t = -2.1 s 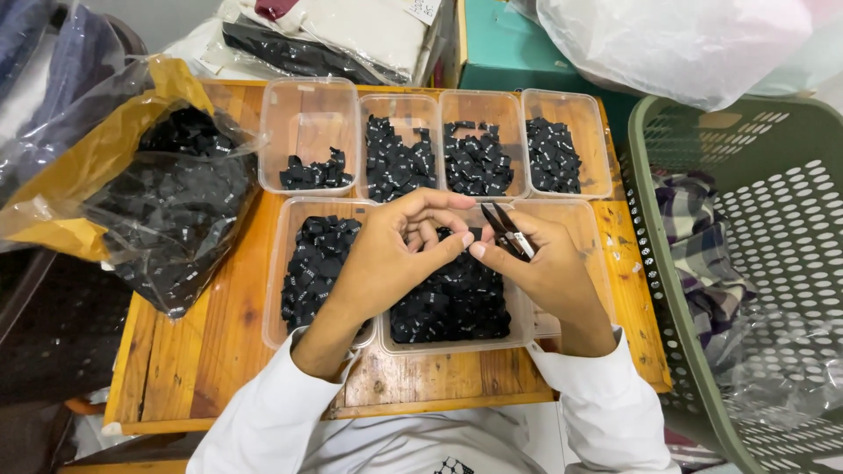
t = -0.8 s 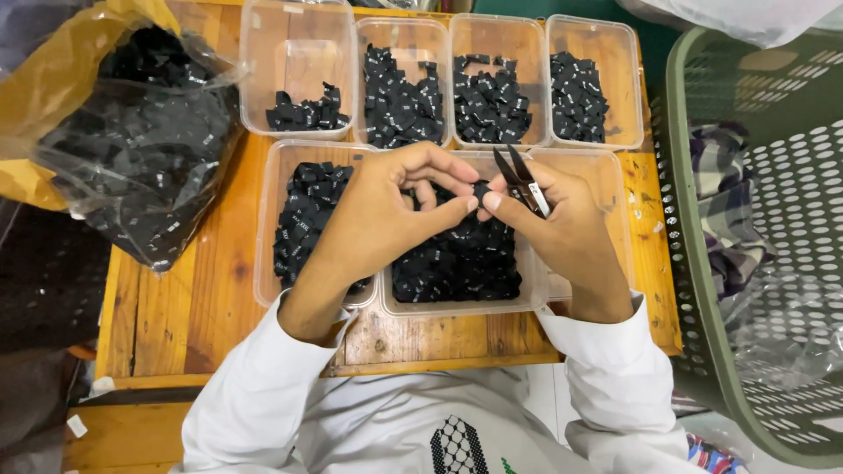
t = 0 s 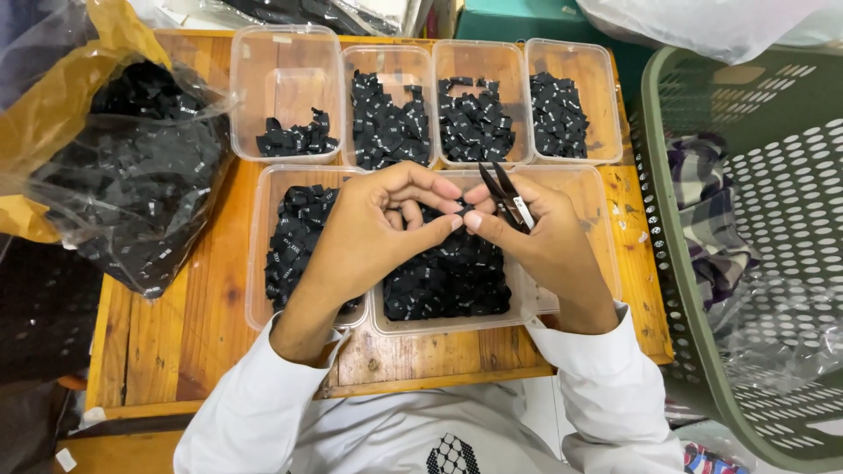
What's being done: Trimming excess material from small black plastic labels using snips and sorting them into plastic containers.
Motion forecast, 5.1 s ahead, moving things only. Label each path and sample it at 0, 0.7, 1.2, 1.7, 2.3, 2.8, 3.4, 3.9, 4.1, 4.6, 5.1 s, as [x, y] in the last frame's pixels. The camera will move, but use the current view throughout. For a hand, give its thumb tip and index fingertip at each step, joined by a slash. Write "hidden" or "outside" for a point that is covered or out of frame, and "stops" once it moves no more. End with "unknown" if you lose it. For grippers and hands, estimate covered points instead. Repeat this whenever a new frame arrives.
black-bladed thread snips: [510, 200] [512, 201] [525, 189] [533, 191] [532, 195] [528, 199] [532, 200] [525, 241] [502, 257] [480, 244] [480, 244]
small black size label: [465, 211] [468, 210] [477, 199] [479, 205] [468, 207] [468, 213] [466, 214] [447, 196] [458, 202] [466, 206] [468, 204]
left hand: [456, 223]/[456, 196] [457, 222]/[458, 204] [457, 203]/[468, 204] [431, 200]/[455, 164] [457, 210]/[459, 215] [460, 218]/[461, 216] [458, 219]/[455, 221] [442, 198]/[436, 202] [449, 205]/[442, 210] [459, 209]/[456, 218] [463, 211]/[464, 203]
right hand: [464, 220]/[467, 202] [468, 219]/[472, 209] [494, 196]/[477, 192] [486, 205]/[491, 195] [487, 205]/[490, 201] [476, 216]/[492, 206] [479, 212]/[497, 200] [534, 230]/[500, 197] [514, 252]/[482, 226] [495, 235]/[459, 228] [499, 234]/[463, 219]

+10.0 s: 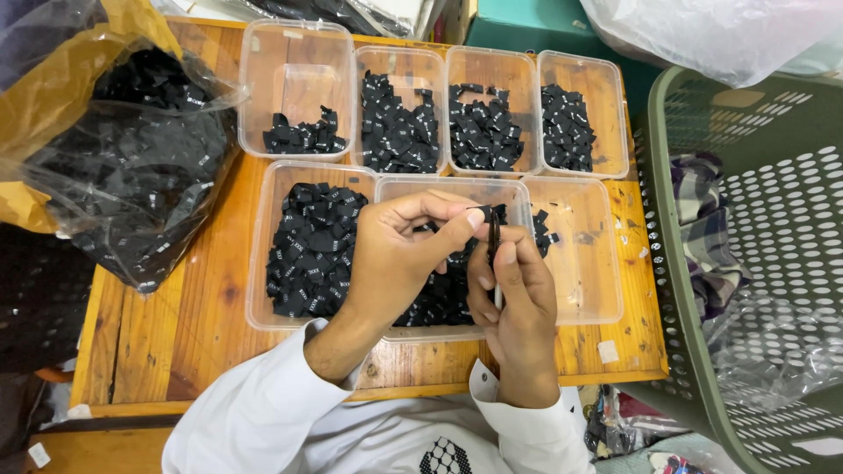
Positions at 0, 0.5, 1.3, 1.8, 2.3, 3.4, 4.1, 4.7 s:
black-bladed thread snips: [495, 253] [493, 252] [490, 250] [509, 250] [541, 246] [507, 259] [492, 252] [493, 252]
small black size label: [485, 213] [484, 213] [480, 210] [481, 211] [504, 235] [487, 220] stops
left hand: [478, 219]/[478, 214] [478, 219]/[476, 215] [477, 215]/[475, 208] [476, 216]/[472, 210] [502, 240]/[501, 226] [481, 226]/[481, 221] [479, 218]/[481, 212] [479, 220]/[479, 213]
right hand: [514, 243]/[476, 231] [509, 244]/[475, 234] [507, 241]/[470, 229] [525, 238]/[487, 222] [510, 246]/[511, 240] [532, 241]/[490, 230] [517, 240]/[476, 238] [516, 240]/[478, 241]

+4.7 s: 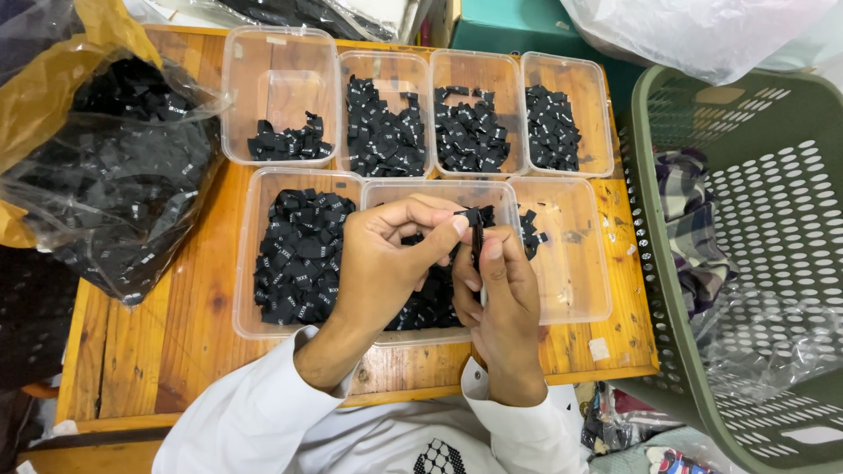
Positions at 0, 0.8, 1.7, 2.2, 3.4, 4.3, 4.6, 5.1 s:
black-bladed thread snips: [478, 254] [482, 254] [487, 254] [482, 255] [532, 239] [489, 257] [495, 258] [497, 258]
small black size label: [469, 217] [472, 220] [472, 221] [473, 221] [487, 243] [471, 221] stops
left hand: [463, 223]/[462, 215] [464, 229]/[464, 225] [466, 229]/[465, 226] [465, 229]/[465, 224] [482, 248]/[480, 240] [463, 228]/[463, 222] stops
right hand: [500, 241]/[463, 243] [504, 241]/[468, 244] [512, 242]/[471, 239] [504, 243]/[466, 243] [511, 234]/[495, 232] [510, 245]/[472, 236] [512, 243]/[475, 230] [513, 241]/[478, 220]

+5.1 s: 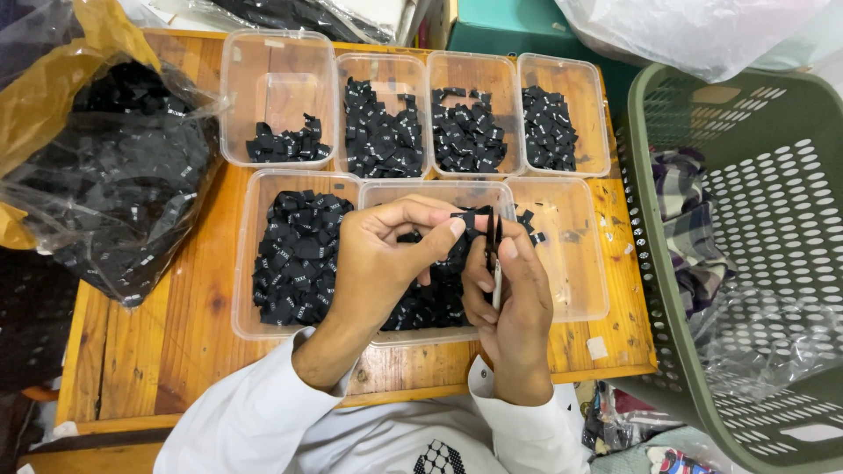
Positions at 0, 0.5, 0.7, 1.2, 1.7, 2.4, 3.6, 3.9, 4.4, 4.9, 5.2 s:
black-bladed thread snips: [494, 257] [493, 257] [487, 257] stops
right hand: [509, 240]/[474, 219] [508, 241]/[473, 220] [503, 241]/[469, 225] [499, 241]/[465, 231] [493, 242]/[462, 241] [494, 241]/[465, 240] [494, 241]/[466, 235] [500, 241]/[465, 234] [498, 242]/[465, 237] [499, 243]/[466, 240] [498, 244]/[468, 244]

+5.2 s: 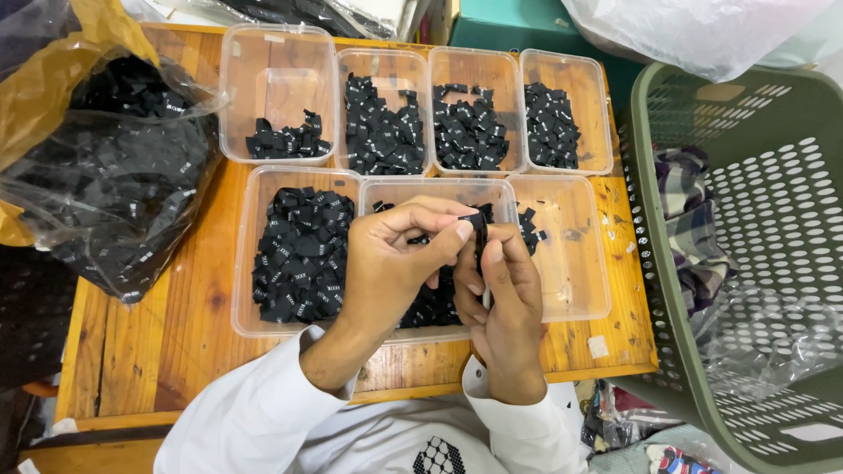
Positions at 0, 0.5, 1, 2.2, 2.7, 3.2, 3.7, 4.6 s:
black-bladed thread snips: [482, 255] [483, 257] [520, 253] [521, 248] [521, 255] [587, 254] [596, 254] [485, 281]
small black size label: [472, 222] [474, 224] [467, 221] [480, 263] [488, 276] hidden hidden hidden
left hand: [465, 228]/[464, 223] [467, 231]/[465, 224] [466, 228]/[465, 224] [482, 279]/[491, 260] [482, 291]/[501, 279] [424, 274]/[431, 267] [433, 303]/[429, 287] [433, 322]/[434, 311]
right hand: [500, 242]/[469, 243] [503, 243]/[474, 239] [534, 240]/[500, 219] [494, 256]/[487, 253] [495, 270]/[481, 254] [560, 252]/[546, 244] [568, 254]/[556, 246] [447, 290]/[448, 281]

